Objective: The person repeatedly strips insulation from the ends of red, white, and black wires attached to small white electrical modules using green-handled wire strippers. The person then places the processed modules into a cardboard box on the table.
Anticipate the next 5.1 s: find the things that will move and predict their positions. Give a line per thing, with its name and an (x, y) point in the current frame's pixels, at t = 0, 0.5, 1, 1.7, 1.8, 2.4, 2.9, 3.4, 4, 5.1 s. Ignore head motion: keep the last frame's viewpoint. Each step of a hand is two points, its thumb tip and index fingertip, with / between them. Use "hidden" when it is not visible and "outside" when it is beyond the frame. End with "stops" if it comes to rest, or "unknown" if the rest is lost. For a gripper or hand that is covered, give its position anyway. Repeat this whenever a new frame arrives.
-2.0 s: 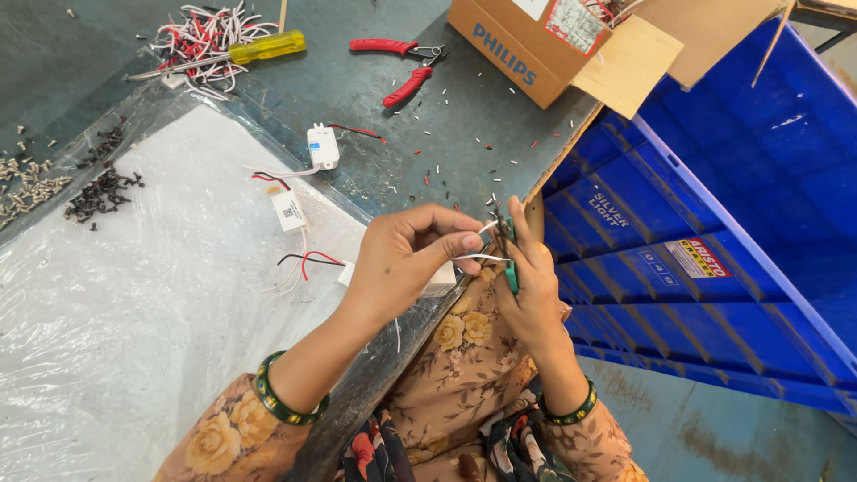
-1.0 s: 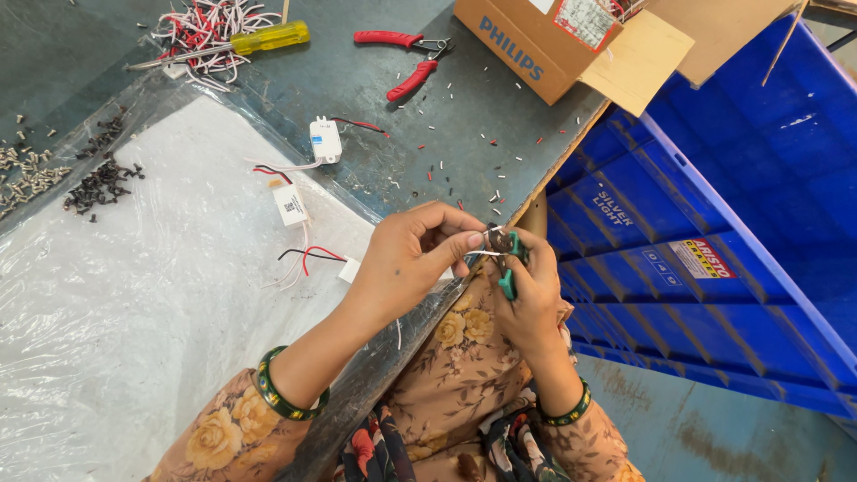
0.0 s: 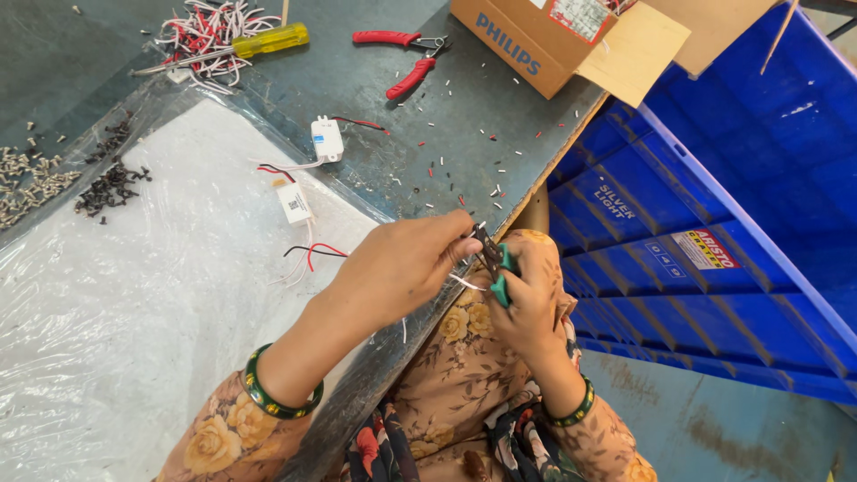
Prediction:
green-handled wire strippers: (495, 262) (520, 240) (488, 261) (511, 267) (508, 266) (532, 256) (548, 262) (552, 256) (553, 253) (570, 247)
small white wired module: hidden hidden (438, 253) (441, 252) (445, 255) (460, 264) (476, 251) (479, 357) (461, 327) (483, 310)
left hand: (476, 243)/(460, 238) (466, 228)/(470, 236) (382, 160)/(412, 163) (247, 126)/(287, 160) (240, 125)/(286, 165) (460, 276)/(446, 251) (399, 240)/(368, 223) (501, 321)/(486, 313) (502, 305)/(493, 300) (509, 272)/(506, 274)
right hand: (481, 283)/(487, 274) (536, 266)/(491, 268) (473, 288)/(459, 276) (494, 296)/(482, 306) (492, 294)/(480, 302) (521, 281)/(509, 285) (533, 283)/(521, 291) (523, 296)/(515, 297) (517, 287)/(513, 283) (526, 272)/(523, 271)

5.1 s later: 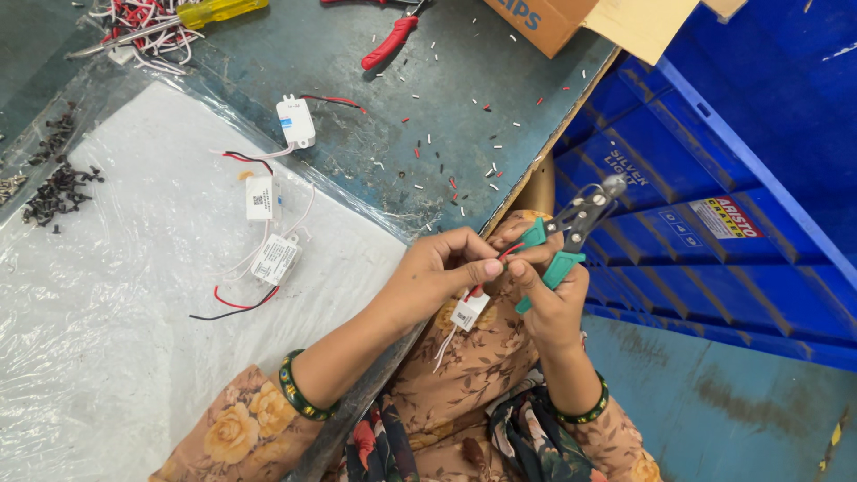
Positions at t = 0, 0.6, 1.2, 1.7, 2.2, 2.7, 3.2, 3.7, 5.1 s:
green-handled wire strippers: (564, 238) (567, 234) (562, 234) (550, 241) (508, 252) (503, 253) (497, 258) (512, 246) (486, 266)
small white wired module: (469, 309) (464, 308) (457, 313) (447, 288) (440, 294) (441, 295) (429, 276) (417, 256) hidden
left hand: (496, 269)/(494, 270) (502, 280)/(493, 280) (497, 283)/(486, 281) (479, 234)/(488, 222) (478, 241)/(488, 221) (481, 245)/(491, 225) (480, 247)/(487, 225) (472, 242)/(479, 217) (466, 234)/(445, 244)
right hand: (515, 267)/(512, 265) (524, 262)/(521, 257) (523, 267)/(517, 263) (507, 257)/(501, 241) (481, 264)/(485, 219) (485, 270)/(488, 226) (471, 262)/(481, 234) (484, 243)/(496, 233) (474, 303)/(466, 307)

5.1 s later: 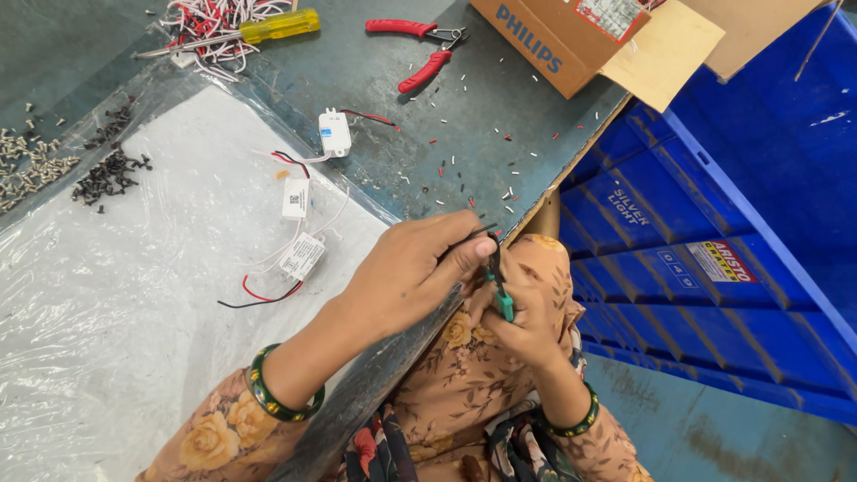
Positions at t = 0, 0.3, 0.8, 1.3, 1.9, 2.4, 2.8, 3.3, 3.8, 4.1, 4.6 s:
green-handled wire strippers: (498, 281) (490, 275) (562, 251) (561, 255) (573, 254) (525, 245) (511, 245) (512, 250) (516, 255) stops
small white wired module: hidden hidden hidden hidden (439, 301) (436, 287) (433, 281) (433, 282) (436, 281) (435, 279) (437, 274)
left hand: (488, 243)/(466, 253) (478, 233)/(471, 254) (475, 234)/(475, 252) (502, 270)/(497, 283) (492, 264)/(497, 259) (482, 244)/(485, 237) (479, 238)/(483, 230) (481, 241)/(487, 232) (482, 242)/(489, 234) (481, 239)/(486, 233) (480, 244)/(476, 248)
right hand: (484, 316)/(477, 318) (470, 324)/(463, 312) (537, 278)/(527, 238) (511, 278)/(509, 266) (526, 274)/(521, 271) (521, 261)/(514, 236) (510, 268)/(508, 245) (503, 262)/(506, 247) (494, 260)/(512, 251) (480, 269)/(507, 253) (498, 274)/(507, 263)

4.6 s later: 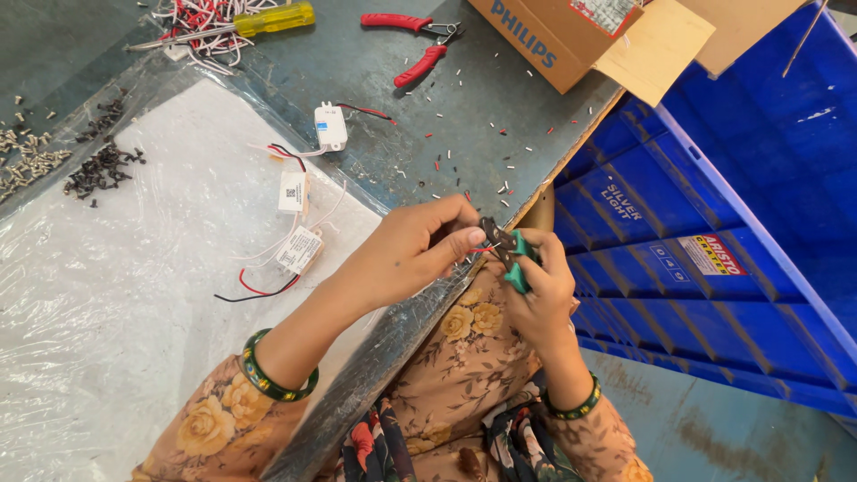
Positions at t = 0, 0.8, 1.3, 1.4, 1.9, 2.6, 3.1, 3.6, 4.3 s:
green-handled wire strippers: (509, 252) (568, 231) (571, 242) (579, 238) (568, 240) (567, 244) (542, 259) (496, 276) (483, 282)
small white wired module: (435, 268) (438, 259) outside outside hidden hidden hidden hidden hidden
small white wired module with QR label: (292, 191) (292, 191) (292, 191) (292, 191) (292, 191) (301, 195) (454, 303) hidden hidden
left hand: (479, 236)/(475, 240) (490, 242)/(492, 248) outside outside (180, 92)/(179, 75) (301, 159)/(301, 147) (478, 294)/(473, 282) (466, 271)/(461, 260) (464, 272)/(461, 258)
right hand: (496, 267)/(505, 256) (586, 242)/(541, 231) (581, 250)/(542, 246) (585, 251)/(548, 246) (571, 255)/(546, 257) (566, 256)/(544, 260) (507, 285)/(495, 278) (489, 285)/(479, 264) (480, 297)/(467, 259)

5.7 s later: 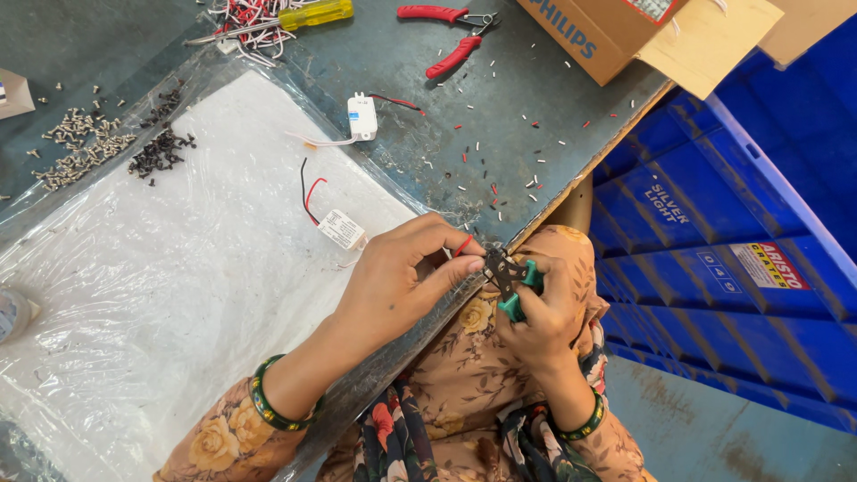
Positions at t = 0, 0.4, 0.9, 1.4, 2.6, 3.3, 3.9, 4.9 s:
green-handled wire strippers: (512, 280) (511, 279) (502, 284) (500, 303) (500, 310) (496, 309) (514, 305) (564, 278)
left hand: (478, 266)/(471, 254) (478, 265)/(474, 252) (482, 275)/(461, 270) (477, 272)/(466, 296) (476, 278)/(458, 297) (478, 285)/(465, 297) (486, 292)/(461, 291) (488, 295)/(483, 296)
right hand: (507, 297)/(515, 282) (505, 298)/(509, 281) (497, 310)/(487, 305) (480, 340)/(468, 323) (498, 362)/(473, 312) (500, 373)/(472, 324) (490, 321)/(512, 313) (539, 301)/(512, 274)

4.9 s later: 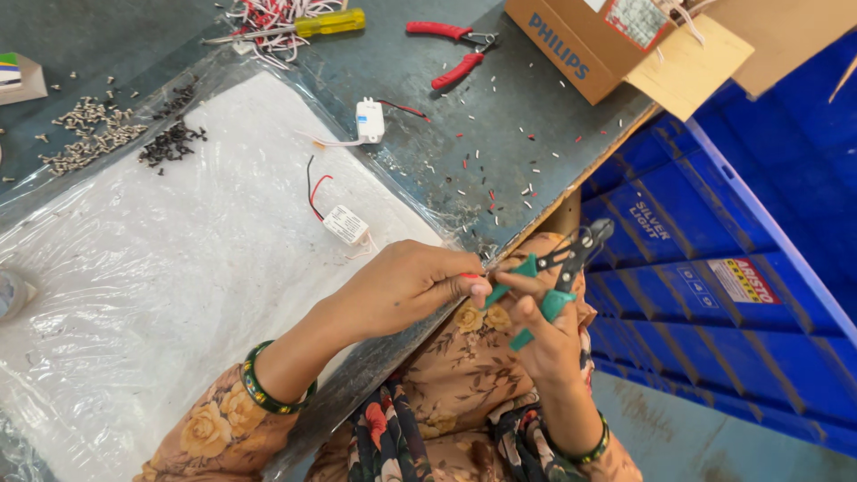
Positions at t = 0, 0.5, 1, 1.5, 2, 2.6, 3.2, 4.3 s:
green-handled wire strippers: (552, 278) (610, 252) (537, 260) (504, 256) (497, 261) (494, 264) (494, 274) (496, 292)
small white wired module with QR label: hidden hidden hidden (426, 278) (413, 254) (414, 257) (415, 257) hidden
left hand: (482, 288)/(477, 292) (486, 304)/(479, 303) (471, 266)/(479, 260) (459, 242)/(464, 246) (462, 245)/(465, 246) (462, 247)/(465, 246) (464, 249)/(464, 246) (475, 263)/(471, 264)
right hand: (528, 300)/(503, 275) (566, 271)/(551, 276) (512, 266)/(492, 260) (501, 273)/(491, 245) (495, 280)/(482, 238) (485, 276)/(490, 257) (477, 277)/(496, 278) (495, 327)/(464, 293)

